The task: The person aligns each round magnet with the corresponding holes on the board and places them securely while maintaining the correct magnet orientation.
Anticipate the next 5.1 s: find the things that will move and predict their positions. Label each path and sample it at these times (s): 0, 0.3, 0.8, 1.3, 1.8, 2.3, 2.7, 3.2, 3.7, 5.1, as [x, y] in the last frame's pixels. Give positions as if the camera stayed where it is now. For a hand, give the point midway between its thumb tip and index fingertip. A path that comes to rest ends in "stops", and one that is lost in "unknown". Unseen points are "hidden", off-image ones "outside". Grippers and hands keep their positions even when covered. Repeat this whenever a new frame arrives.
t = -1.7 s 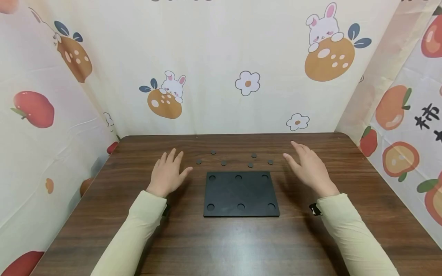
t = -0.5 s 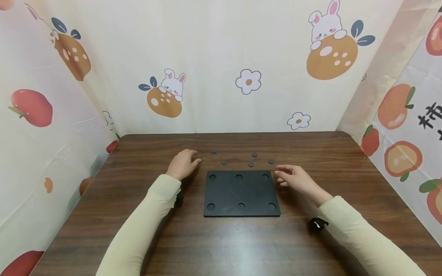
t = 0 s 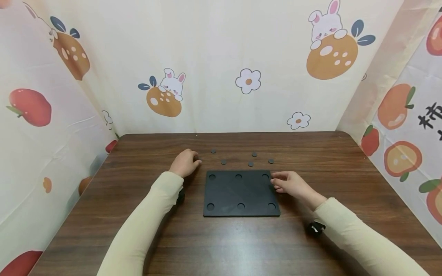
small round dark magnet: [200, 161] [200, 161] [199, 161] [199, 161] [199, 162] [200, 164] [202, 166] [207, 172] [212, 175] [213, 177]
left hand: [199, 160] [200, 162] [198, 163] [198, 163] [197, 166] [198, 168] [202, 169] [206, 174] [210, 177] [212, 179]

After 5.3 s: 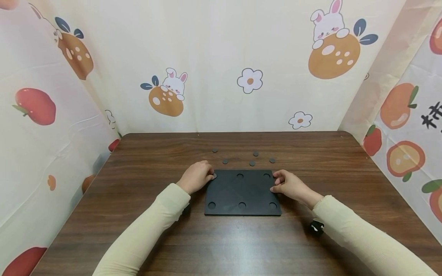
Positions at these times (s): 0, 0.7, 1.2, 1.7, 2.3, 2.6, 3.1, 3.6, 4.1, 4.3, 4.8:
left hand: [213, 178] [213, 178] [214, 176] [215, 160] [214, 148] [215, 148] [216, 149] [216, 151] [216, 152] [216, 152] [214, 155]

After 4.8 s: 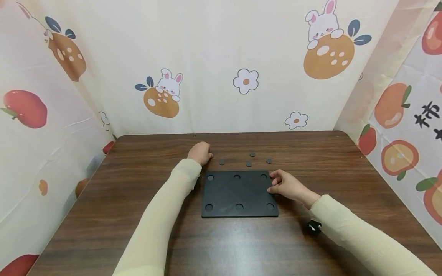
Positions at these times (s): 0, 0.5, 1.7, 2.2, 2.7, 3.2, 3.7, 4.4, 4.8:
small round dark magnet: [211, 153] [210, 157] [210, 169] [210, 176] [210, 187] [210, 198] [209, 204] stops
left hand: [211, 157] [209, 161] [210, 172] [210, 180] [211, 191] [210, 201] [210, 208] stops

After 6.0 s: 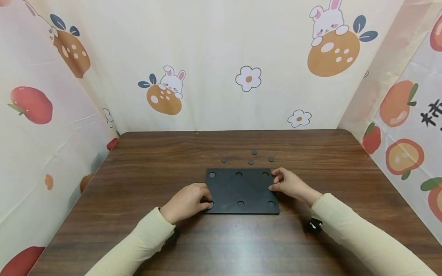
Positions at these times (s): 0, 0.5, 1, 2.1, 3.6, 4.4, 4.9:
left hand: [211, 207] [214, 199] [217, 177] [225, 154] [225, 160] [225, 161] [225, 164]

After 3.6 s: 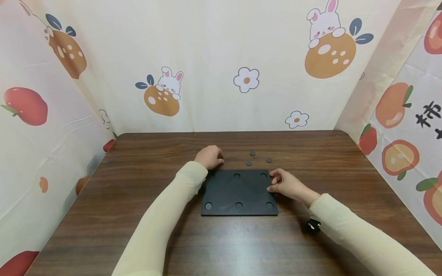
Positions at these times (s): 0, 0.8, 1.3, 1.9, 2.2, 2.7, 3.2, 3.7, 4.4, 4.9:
small round dark magnet: [222, 160] [222, 161] [223, 162] [226, 164] [228, 165] [232, 169] [236, 172] stops
left hand: [224, 161] [223, 162] [223, 165] [227, 167] [229, 168] [234, 171] [238, 175] [239, 178] stops

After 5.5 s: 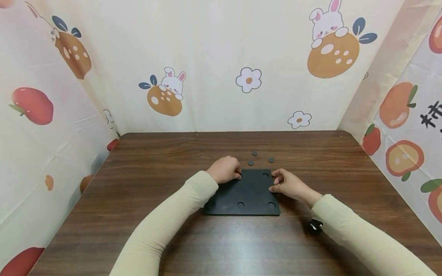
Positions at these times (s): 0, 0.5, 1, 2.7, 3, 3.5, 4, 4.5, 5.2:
left hand: [242, 178] [243, 177] [234, 170] [210, 182] stops

